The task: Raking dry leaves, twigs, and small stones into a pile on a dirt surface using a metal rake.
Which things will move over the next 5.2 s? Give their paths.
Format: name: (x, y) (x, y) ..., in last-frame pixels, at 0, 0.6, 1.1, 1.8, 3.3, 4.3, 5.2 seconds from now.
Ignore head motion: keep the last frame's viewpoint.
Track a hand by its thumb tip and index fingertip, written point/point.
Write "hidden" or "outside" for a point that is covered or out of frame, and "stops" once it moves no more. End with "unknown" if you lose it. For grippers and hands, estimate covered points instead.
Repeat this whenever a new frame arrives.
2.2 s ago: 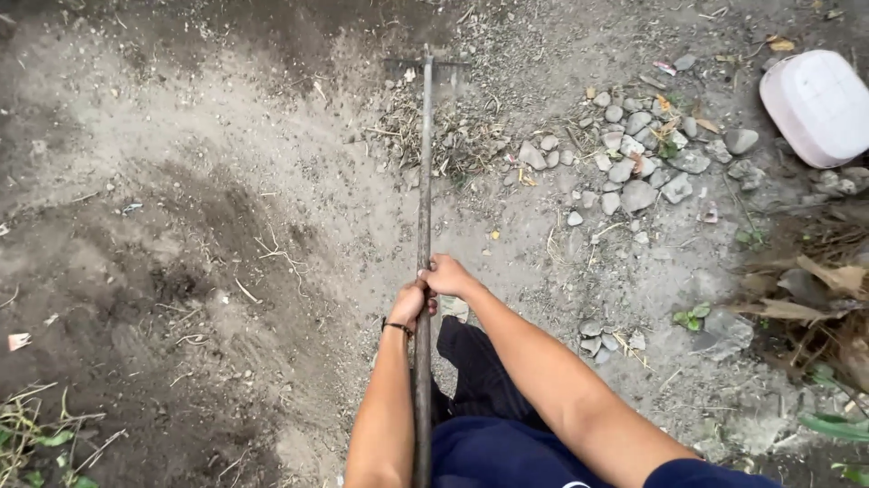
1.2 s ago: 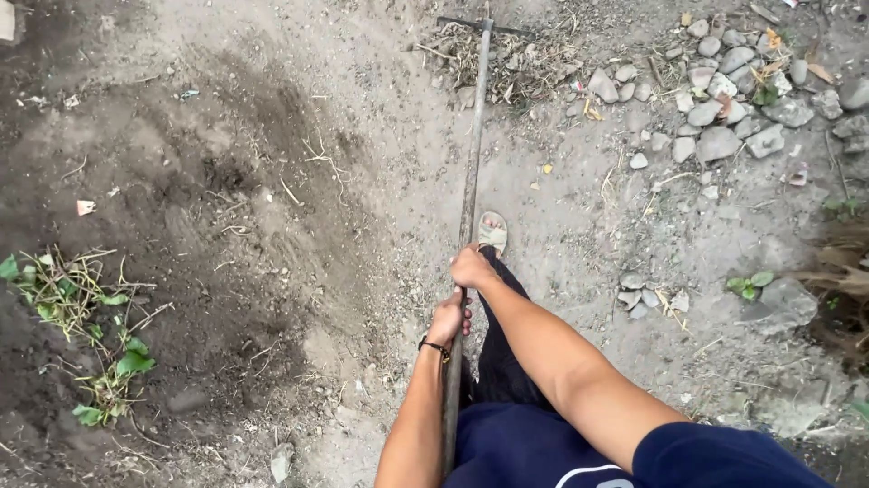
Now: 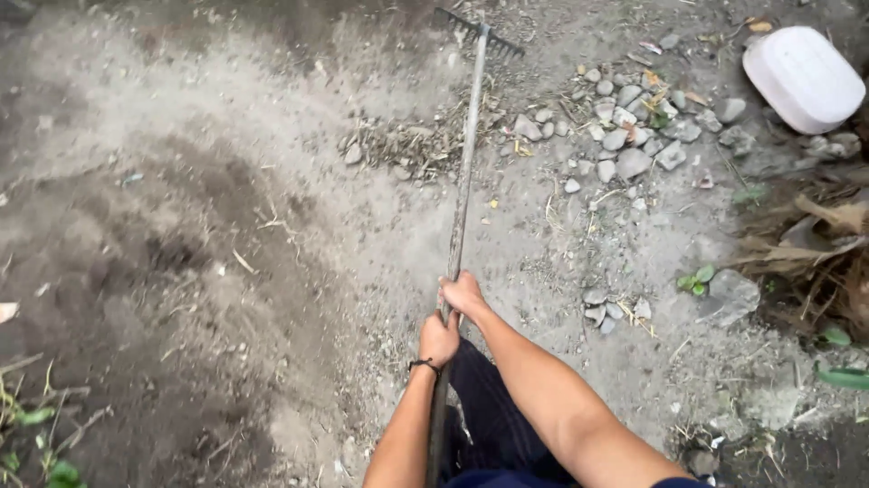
metal rake with long wooden handle: (460, 217) (443, 223) (407, 336) (422, 315) (387, 366) (400, 310) (432, 361)
pile of dry leaves, twigs and small stones: (414, 144) (414, 144) (409, 193) (399, 217) (399, 228) (419, 204) (419, 204)
left hand: (455, 310)/(447, 319) (431, 298)/(437, 311) (392, 424)/(399, 441) (405, 448)/(403, 459) outside (409, 410)/(411, 416) (449, 452)/(464, 472)
right hand: (433, 281)/(448, 281) (420, 272)/(445, 257) (377, 403)/(395, 391) (391, 427)/(402, 421) (361, 471)/(366, 459) (390, 412)/(405, 377) (429, 388)/(433, 371)

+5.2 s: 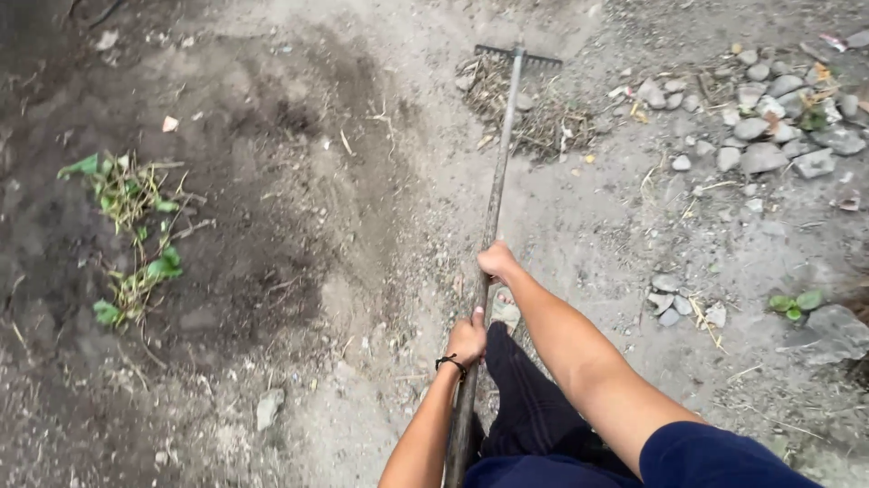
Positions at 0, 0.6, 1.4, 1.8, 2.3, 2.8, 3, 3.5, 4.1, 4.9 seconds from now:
metal rake with long wooden handle: (490, 230) (440, 333) (461, 230) (480, 230) (467, 270) (420, 363) (412, 381) (435, 347) (511, 255) (446, 349)
pile of dry leaves, twigs and small stones: (527, 114) (497, 161) (512, 142) (512, 142) (512, 142) (479, 200) (474, 222) (466, 229) (513, 168) (484, 221)
flat angular gray stone: (523, 102) (491, 153) (501, 141) (501, 141) (501, 141) (476, 194) (476, 212) (498, 177) (498, 177) (489, 197)
left hand: (478, 310)/(485, 335) (425, 442)/(428, 470) (465, 324)/(470, 341) (480, 292)/(489, 302) (464, 343)/(474, 357) (407, 468)/(414, 485) (392, 483)/outside (406, 453)/(407, 465) (487, 332)/(479, 350) (412, 437)/(407, 446)
right hand: (478, 254)/(486, 248) (431, 375)/(432, 369) (445, 285)/(456, 279) (468, 284)/(476, 283) (444, 314)/(455, 309) (396, 423)/(407, 418) (388, 438)/(401, 438) (406, 401)/(418, 399) (485, 310)/(487, 311) (405, 410)/(412, 408)

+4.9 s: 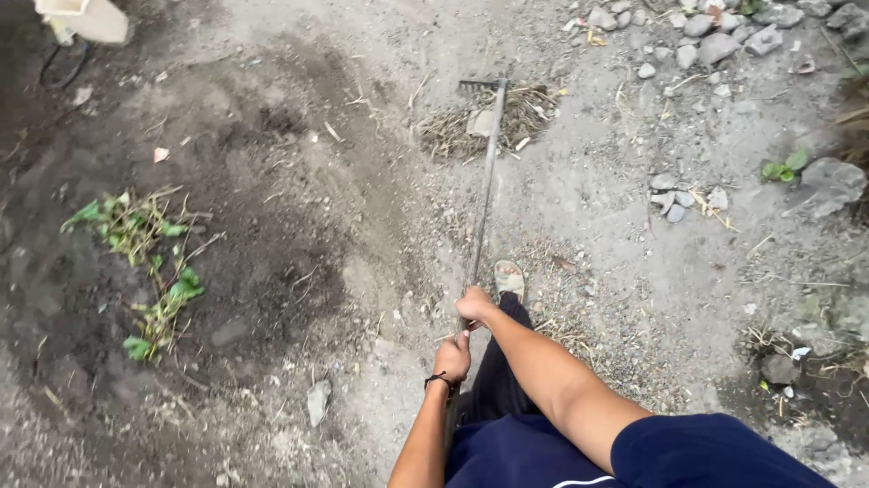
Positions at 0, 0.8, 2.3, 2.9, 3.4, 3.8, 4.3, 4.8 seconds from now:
metal rake with long wooden handle: (478, 244) (468, 276) (488, 255) (476, 368) (486, 273) (516, 231) (511, 255) (496, 348)
pile of dry leaves, twigs and small stones: (482, 125) (485, 156) (485, 156) (482, 189) (480, 171) (480, 171) (480, 171) (477, 203)
flat angular gray stone: (479, 123) (473, 156) (473, 156) (472, 188) (474, 168) (474, 168) (474, 168) (469, 185)
left hand: (467, 330)/(463, 348) (453, 402)/(452, 418) (512, 337)/(514, 350) (508, 469)/(508, 478) (519, 400)/(518, 406) (531, 303)/(527, 317) (528, 332)/(524, 347) (503, 446)/(495, 454)
right hand: (454, 304)/(460, 307) (451, 378)/(445, 378) (491, 338)/(497, 288) (482, 454)/(484, 449) (503, 377)/(503, 372) (507, 286)/(512, 286) (499, 314)/(513, 309) (481, 419)/(493, 409)

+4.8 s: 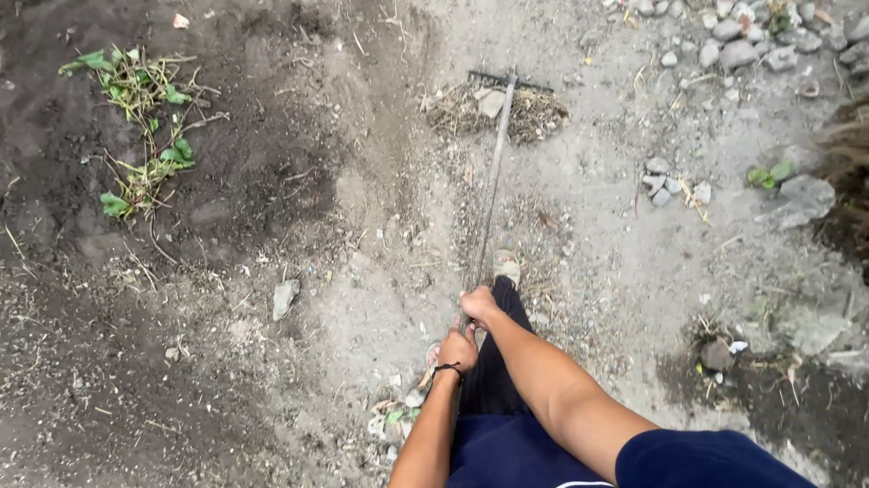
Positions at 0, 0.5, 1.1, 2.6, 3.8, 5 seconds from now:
metal rake with long wooden handle: (485, 237) (469, 279) (536, 223) (522, 358) (513, 267) (503, 388)
pile of dry leaves, twigs and small stones: (496, 113) (486, 151) (512, 145) (522, 211) (523, 193) (519, 264)
flat angular gray stone: (490, 102) (481, 139) (494, 143) (494, 143) (494, 143) (508, 194)
left hand: (470, 323)/(460, 337) (445, 396)/(440, 410) (503, 333)/(489, 324) (501, 436)/(512, 451) (514, 350)/(525, 355) (513, 453)/(527, 462)
right hand: (456, 294)/(467, 295) (438, 377)/(434, 378) (496, 314)/(496, 311) (493, 406)/(497, 404) (494, 321)/(501, 323) (484, 431)/(490, 432)

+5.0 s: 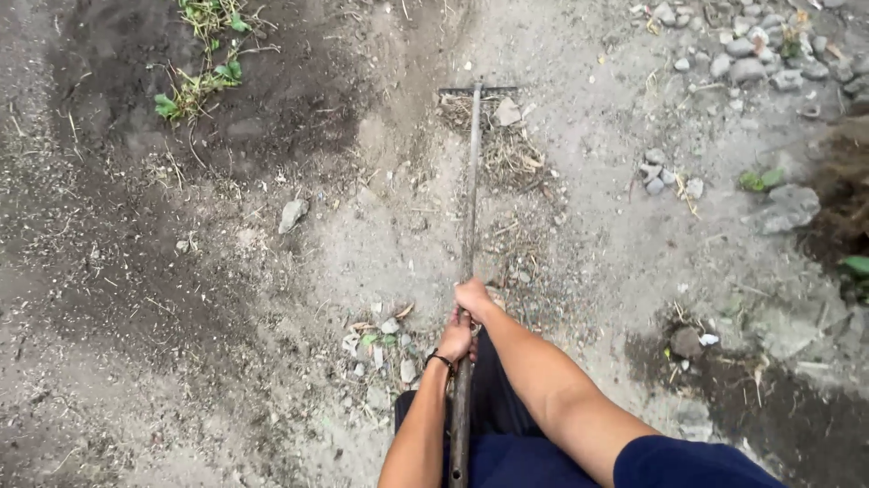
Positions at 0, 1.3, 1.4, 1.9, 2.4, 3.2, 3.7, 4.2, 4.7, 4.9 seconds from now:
metal rake with long wooden handle: (468, 258) (495, 268) (505, 266) (495, 283) (414, 347) (397, 397) (448, 348) (410, 374) (302, 425) (275, 440)
pile of dry leaves, twigs and small stones: (500, 140) (508, 164) (508, 164) (508, 164) (452, 212) (419, 264) (463, 238) (433, 237) (374, 267) (357, 286)
flat angular gray stone: (506, 113) (506, 142) (506, 142) (506, 142) (454, 202) hidden hidden hidden hidden hidden
left hand: (465, 310)/(477, 326) (495, 319)/(499, 337) (500, 325)/(511, 343) (486, 314)/(500, 331) (395, 397)/(407, 417) outside (414, 402)/(415, 417) (371, 434)/(374, 453) outside outside
right hand: (445, 291)/(451, 301) (478, 308)/(481, 307) (490, 310)/(493, 310) (488, 299)/(496, 283) (377, 390)/(407, 360) (348, 480)/outside (401, 388)/(428, 374) (382, 400)/(385, 411) (271, 460)/(269, 467) outside

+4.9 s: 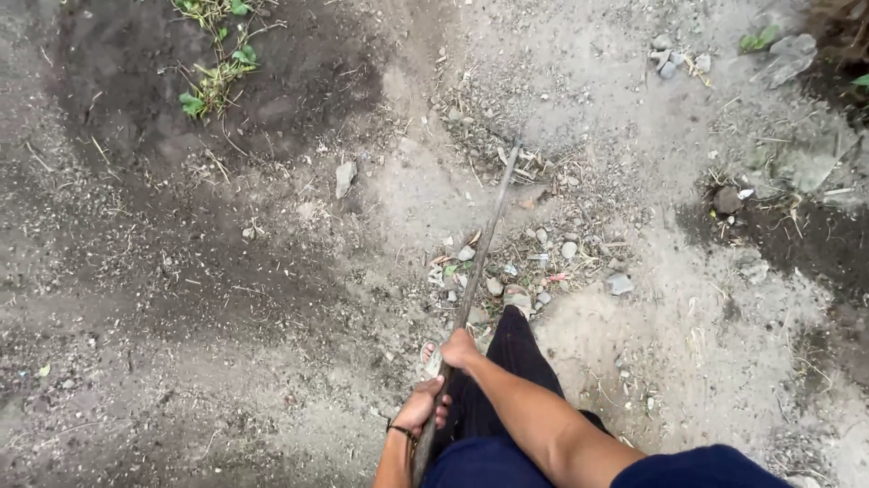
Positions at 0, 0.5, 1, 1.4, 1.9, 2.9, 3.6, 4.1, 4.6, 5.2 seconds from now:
metal rake with long wooden handle: (468, 296) (466, 295) (514, 227) (546, 220) (539, 259) (512, 355) (552, 257) (569, 300) (532, 394) (506, 419)
pile of dry leaves, twigs and small stones: (502, 152) (493, 179) (545, 159) (545, 159) (534, 170) (539, 228) (559, 178) (558, 197) (553, 263) (564, 294)
left hand: (445, 376)/(442, 386) (442, 409)/(440, 413) (516, 265)/(526, 272) (550, 262)/(558, 267) (560, 321)/(566, 327) outside (569, 280)/(583, 283) (581, 332)/(580, 335) (541, 450)/(535, 433) outside
right hand: (448, 348)/(447, 350) (434, 362)/(449, 360) (514, 269)/(519, 258) (547, 247)/(552, 235) (532, 292)/(537, 295) (505, 439)/(514, 434) (542, 267)/(552, 288) (553, 310)/(559, 281) (522, 422)/(531, 384) (488, 457)/(484, 468)

